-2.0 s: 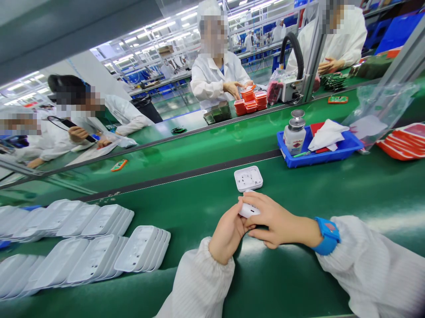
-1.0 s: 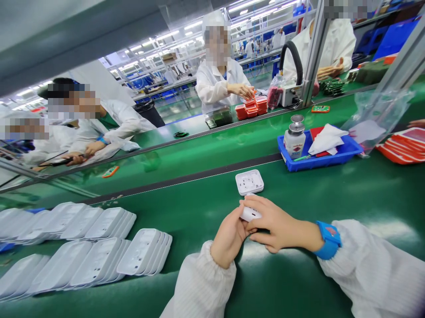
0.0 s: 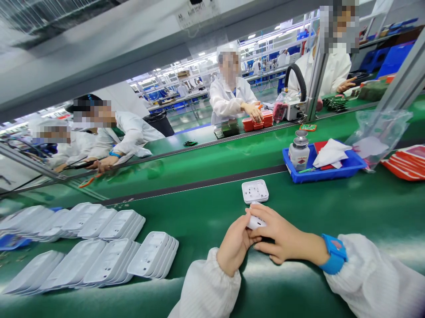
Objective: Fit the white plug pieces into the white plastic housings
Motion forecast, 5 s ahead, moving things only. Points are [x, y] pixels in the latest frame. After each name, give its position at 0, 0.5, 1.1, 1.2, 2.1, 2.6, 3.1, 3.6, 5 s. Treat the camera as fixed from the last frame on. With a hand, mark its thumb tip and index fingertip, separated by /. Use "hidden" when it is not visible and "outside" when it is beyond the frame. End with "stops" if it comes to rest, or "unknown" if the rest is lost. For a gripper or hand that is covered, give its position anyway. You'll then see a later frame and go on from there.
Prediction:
white plastic housing: [256, 222] [249, 205] [144, 238] [134, 253] [144, 251] [135, 253] stops
white plastic housing: [255, 190] [255, 190] [255, 190] [255, 190] [255, 201] [246, 220] [252, 224] [252, 223] [249, 231]
left hand: [251, 212]/[258, 216] [253, 216]/[252, 216] [164, 245]/[158, 243] [152, 256]/[145, 257] [171, 257]/[117, 263] [198, 257]/[157, 253] [260, 236]/[250, 210] [251, 222]/[248, 225] [247, 222]/[250, 225]
right hand: [257, 244]/[252, 239] [263, 214]/[257, 201] [266, 214]/[260, 208] [265, 215]/[260, 206] [266, 211]/[267, 210] [266, 227]/[265, 230] [261, 217]/[265, 223] [258, 215]/[268, 227] [263, 232]/[256, 234]

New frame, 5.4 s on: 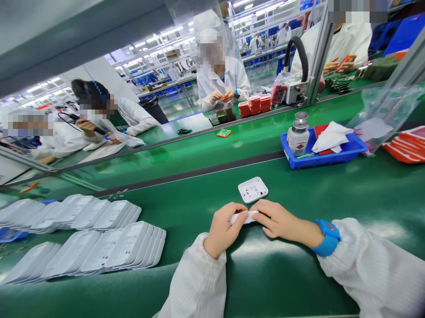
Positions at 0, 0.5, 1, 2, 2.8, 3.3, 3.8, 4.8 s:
left hand: [246, 212]/[248, 214] [235, 203]/[244, 209] [233, 201]/[237, 203] [251, 222]/[250, 211] stops
right hand: [259, 218]/[251, 220] [259, 218]/[252, 220] [259, 216]/[252, 216] [256, 210]/[254, 215] stops

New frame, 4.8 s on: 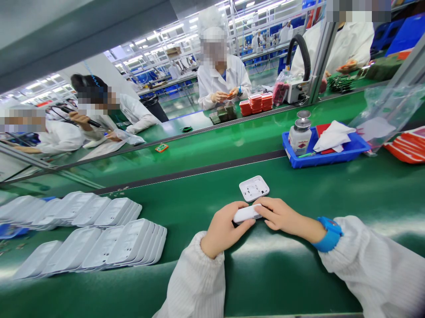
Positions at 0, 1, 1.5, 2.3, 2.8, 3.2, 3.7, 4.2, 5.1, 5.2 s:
white plastic housing: [248, 213] [247, 213] [248, 213] [248, 213] [247, 213] [248, 213] [248, 211] [247, 210] [89, 244] [100, 248]
left hand: [252, 221]/[251, 209] [252, 222]/[248, 204] [252, 221]/[250, 205] [250, 220]/[248, 205] [248, 221]/[249, 203] [246, 221]/[250, 209] [245, 219]/[248, 217] [246, 218]/[249, 214] [93, 254]/[85, 240] [100, 252]/[101, 241]
right hand: [258, 209]/[257, 215] [257, 208]/[256, 215] [257, 210]/[256, 215] [258, 208]/[257, 215] [257, 207]/[257, 215] [258, 207]/[256, 214] [263, 197]/[258, 189] [265, 196]/[258, 192] [261, 202]/[257, 200] [262, 203]/[257, 201]

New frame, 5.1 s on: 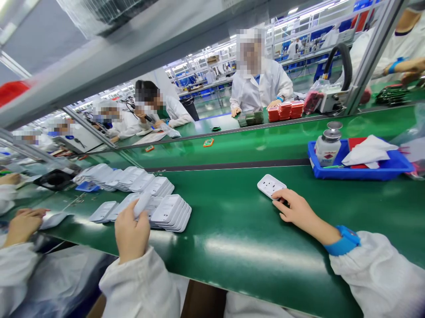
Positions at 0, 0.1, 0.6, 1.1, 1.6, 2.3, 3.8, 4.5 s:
white plastic housing: [270, 185] [270, 186] [271, 188] [266, 195] stops
left hand: [145, 211]/[140, 200] [148, 211]/[148, 204] [223, 195]/[224, 185] [267, 201]/[263, 190] [266, 201]/[262, 193] [267, 203]/[262, 195] [273, 209]/[267, 210] [271, 209]/[266, 207]
right hand: [277, 203]/[273, 201] [277, 204]/[273, 201] [280, 203]/[280, 203] [277, 195]/[278, 197] [277, 191]/[276, 197] [274, 197]/[275, 198] [273, 203]/[273, 202] [272, 203]/[274, 202]

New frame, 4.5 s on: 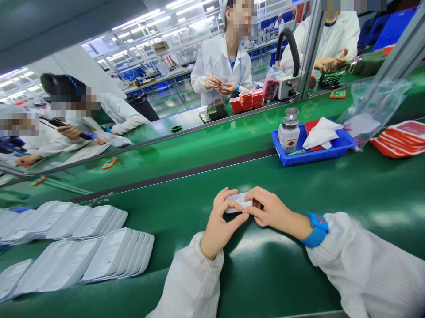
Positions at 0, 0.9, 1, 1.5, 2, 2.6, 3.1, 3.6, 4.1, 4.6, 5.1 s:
left hand: [246, 214]/[240, 214] [246, 214]/[242, 216] [246, 213]/[243, 215] [246, 212]/[241, 216] [245, 213]/[240, 211] [246, 214]/[242, 216] [246, 214]/[238, 209] [241, 208]/[234, 193] [243, 207]/[237, 196] [242, 206]/[236, 196] [233, 197]/[230, 192]
right hand: [246, 207]/[248, 206] [247, 206]/[247, 207] [247, 206]/[247, 207] [247, 206]/[247, 208] [245, 205]/[247, 208] [246, 208]/[246, 210] [245, 205]/[248, 209] [253, 183]/[250, 197] [252, 184]/[251, 198] [247, 193]/[249, 199] [242, 207]/[241, 199]

